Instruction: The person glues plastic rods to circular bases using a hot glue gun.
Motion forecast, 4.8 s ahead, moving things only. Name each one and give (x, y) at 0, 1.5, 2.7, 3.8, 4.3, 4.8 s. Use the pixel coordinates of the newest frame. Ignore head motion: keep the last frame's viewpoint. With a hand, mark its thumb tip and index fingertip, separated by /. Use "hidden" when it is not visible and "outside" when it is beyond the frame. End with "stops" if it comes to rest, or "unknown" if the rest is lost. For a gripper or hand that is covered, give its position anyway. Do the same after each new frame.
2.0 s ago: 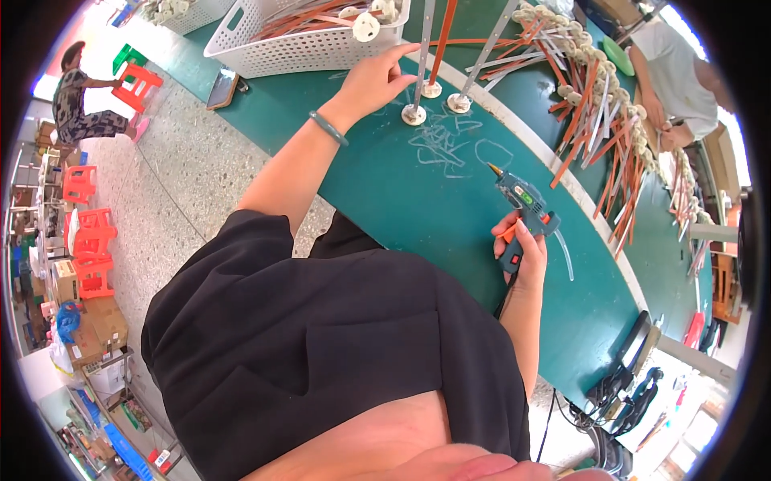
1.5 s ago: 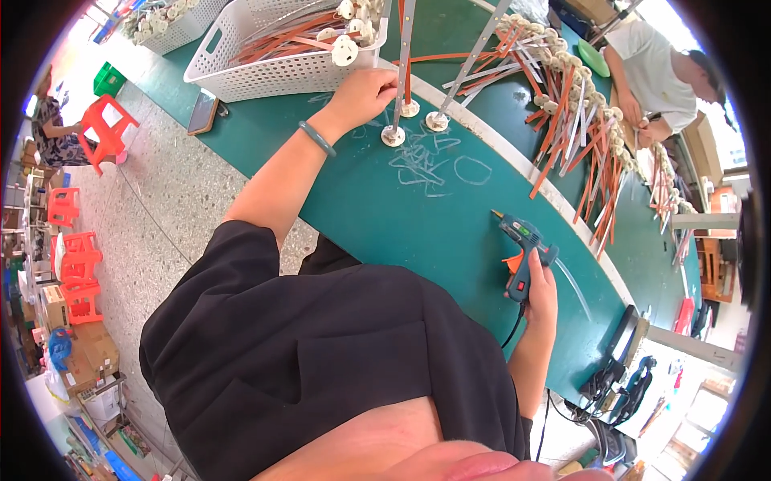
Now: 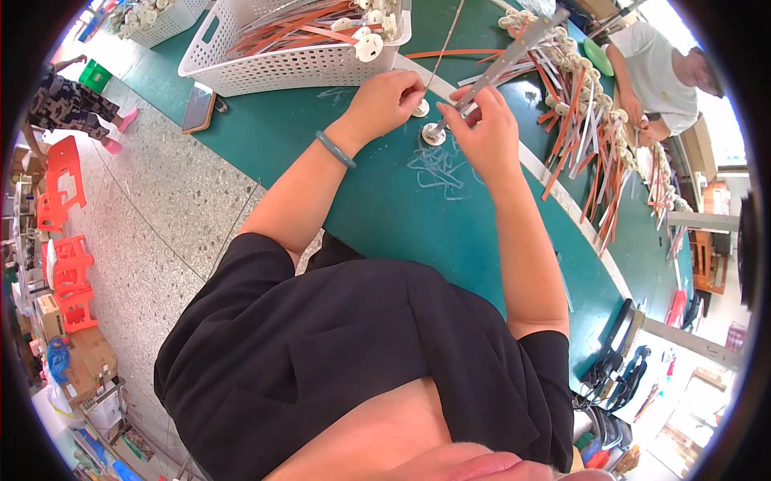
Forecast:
grey-orange rod with round base: (492, 76) (460, 91) (484, 81) (482, 66) stops
grey-orange rod with round base: (445, 48) (425, 51) (445, 49) stops
left hand: (421, 97)/(417, 95) (362, 77)/(371, 80) (243, 165)/(242, 169) (202, 66)/(196, 76) (324, 10)/(330, 2) outside
right hand: (441, 108)/(455, 104) (459, 4)/(452, 2) (521, 46)/(533, 20) (578, 208)/(594, 183) (520, 289)/(539, 289) (531, 277)/(544, 270)

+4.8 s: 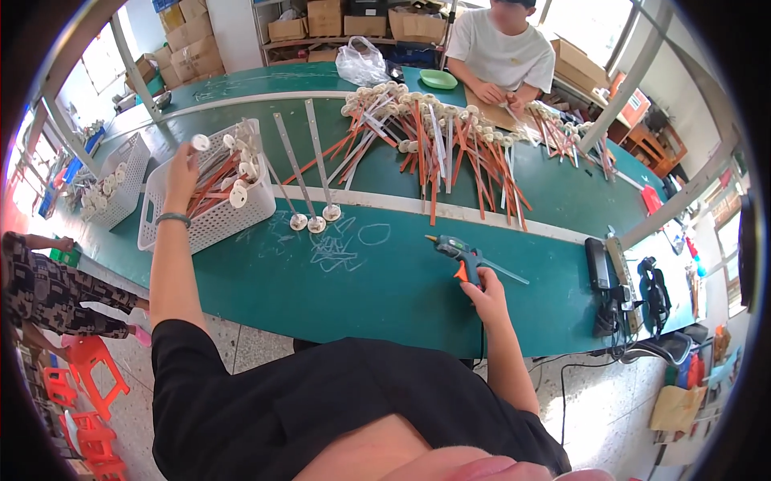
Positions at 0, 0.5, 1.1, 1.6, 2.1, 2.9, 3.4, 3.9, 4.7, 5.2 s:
teal hot glue gun: (464, 256) (462, 253) (473, 253) (412, 267) (393, 274) (393, 273) (396, 270) (397, 266) (393, 262) (398, 259)
grey-orange rod with round base: (196, 149) (116, 171) (319, 194) (344, 208) (337, 211) (336, 208) (341, 201) (340, 197) (335, 198) (333, 203)
left hand: (201, 154)/(200, 149) (148, 203)/(138, 190) (348, 253)/(342, 248) (351, 256)/(344, 251) (349, 255)/(342, 253) (350, 255)/(342, 253) (349, 255)/(345, 250) (343, 247)/(347, 242) stops
right hand: (462, 288)/(474, 277) (466, 284)/(457, 272) (478, 279)/(470, 270) (409, 290)/(405, 280) (386, 292)/(384, 289) (389, 292)/(390, 290) (391, 289)/(389, 285) (393, 286)/(392, 278) (387, 282)/(388, 280) unknown

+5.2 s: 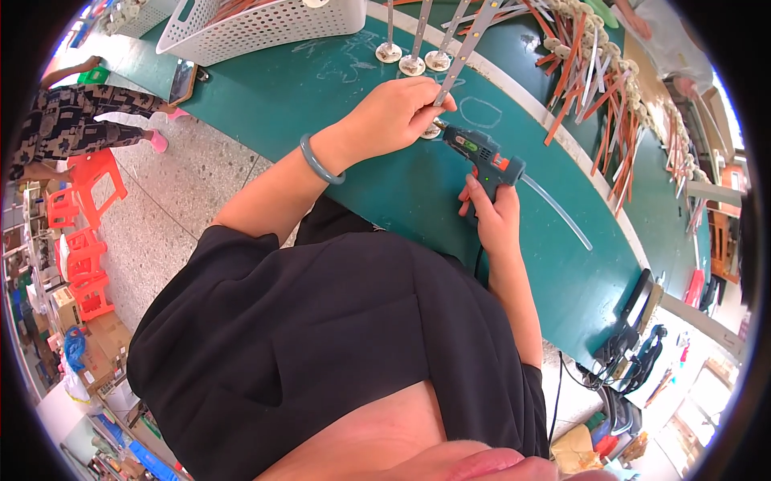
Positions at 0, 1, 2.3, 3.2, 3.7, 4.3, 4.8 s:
teal hot glue gun: (494, 159) (511, 160) (509, 156) (512, 162) (513, 163) (507, 164) (504, 163)
grey-orange rod with round base: (465, 51) (364, 7) stops
grey-orange rod with round base: hidden hidden hidden outside (132, 7) (432, 44) (489, 52)
left hand: (438, 110)/(448, 108) (379, 53)/(387, 46) (137, 150)/(133, 157) outside (143, 1)/outside (442, 82)/(442, 75) (466, 105)/(457, 95)

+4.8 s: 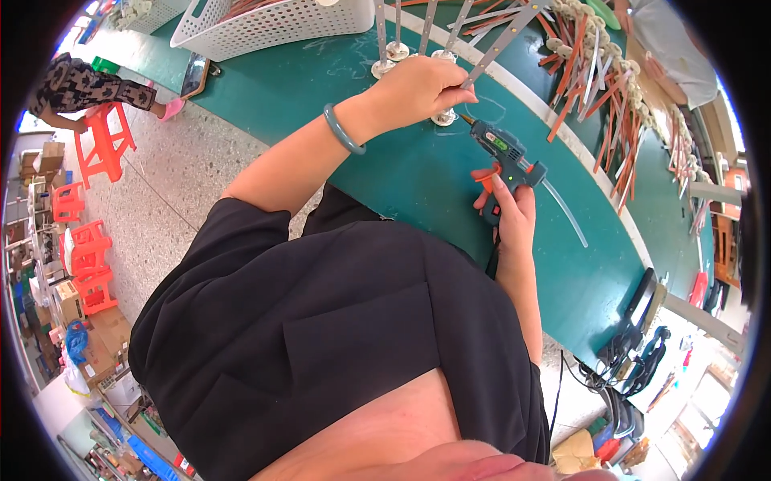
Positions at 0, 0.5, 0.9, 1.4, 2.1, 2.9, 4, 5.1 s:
teal hot glue gun: (508, 158) (496, 152) (493, 149) (495, 151) (496, 153) (495, 153) (498, 151) (509, 151)
grey-orange rod with round base: (494, 51) (493, 57) (484, 54) (482, 54) (460, 49) (474, 54) (471, 55) (325, 16)
left hand: (472, 101)/(464, 92) (469, 105)/(456, 97) (465, 101)/(459, 94) (467, 101)/(458, 94) (453, 91)/(459, 90) (453, 98)/(460, 98) (455, 97)/(461, 97) (340, 40)/(348, 35)
right hand: (497, 177)/(493, 166) (482, 168)/(484, 163) (476, 165)/(477, 161) (477, 166)/(478, 164) (486, 170)/(484, 163) (480, 169)/(478, 167) (482, 167)/(483, 167) (509, 177)/(498, 163)

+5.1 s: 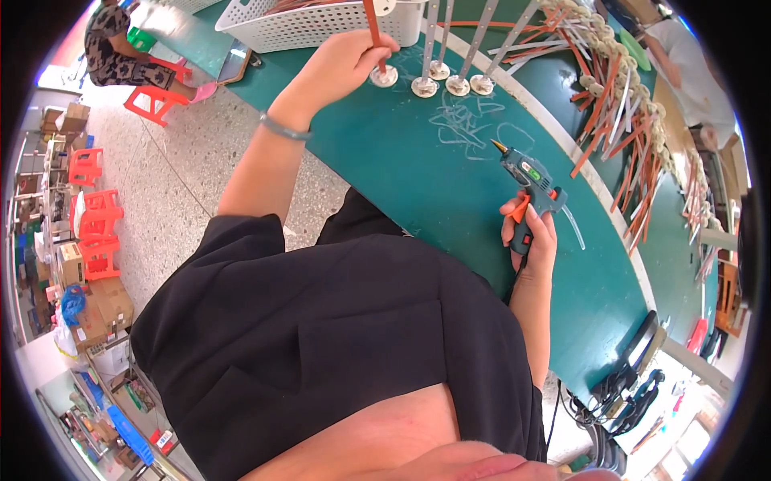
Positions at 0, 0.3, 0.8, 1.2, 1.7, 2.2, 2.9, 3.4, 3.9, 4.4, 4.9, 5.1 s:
teal hot glue gun: (532, 183) (535, 183) (533, 183) (533, 184) (539, 206) (558, 239) stops
grey-orange rod with round base: (373, 26) (388, 22) (384, 21) (378, 23) (371, 24) (379, 43) (393, 10) outside outside outside (376, 0) (349, 5)
left hand: (385, 52)/(393, 48) (397, 45)/(402, 43) (398, 48)/(389, 44) (389, 60)/(370, 63) (390, 45)/(363, 55) (393, 82)/(378, 79) (399, 48)/(387, 51) (395, 51)/(392, 51) (394, 52)/(388, 52) (394, 55)/(384, 55) (390, 67)/(367, 57) (370, 69)/(360, 45)
right hand: (530, 209)/(521, 193) (532, 209)/(523, 193) (529, 209)/(521, 193) (528, 209)/(521, 194) (548, 218)/(527, 223) (511, 180)/(534, 139) (574, 218)/(560, 227) (257, 139)/(216, 58) (426, 174)/(392, 93) (345, 218)/(310, 150) (496, 184)/(538, 213) (589, 189)/(605, 185)

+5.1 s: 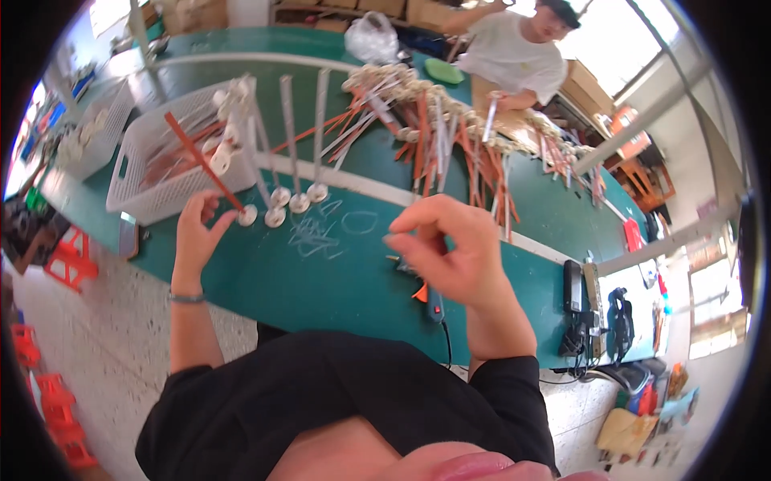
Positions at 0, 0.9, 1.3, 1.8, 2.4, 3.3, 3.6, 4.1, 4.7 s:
grey-orange rod with round base: (202, 164) (213, 176) (215, 152) (224, 142) (210, 150) (336, 217) (412, 195) (447, 197) (447, 215)
left hand: (232, 215)/(219, 197) (241, 227)/(233, 224) (234, 210)/(218, 207) (234, 195)/(231, 190) (229, 202)/(228, 201) (310, 267)/(309, 261) (226, 222)/(233, 227) (248, 220)/(249, 196) (303, 228)/(306, 246)
right hand: (395, 239)/(401, 230) (332, 279)/(330, 263) (358, 234)/(355, 199) (290, 98)/(289, 40) (306, 120)/(302, 82) (323, 255)/(324, 251) (369, 223)/(372, 222) (433, 190)/(419, 191) (427, 216)/(415, 212)

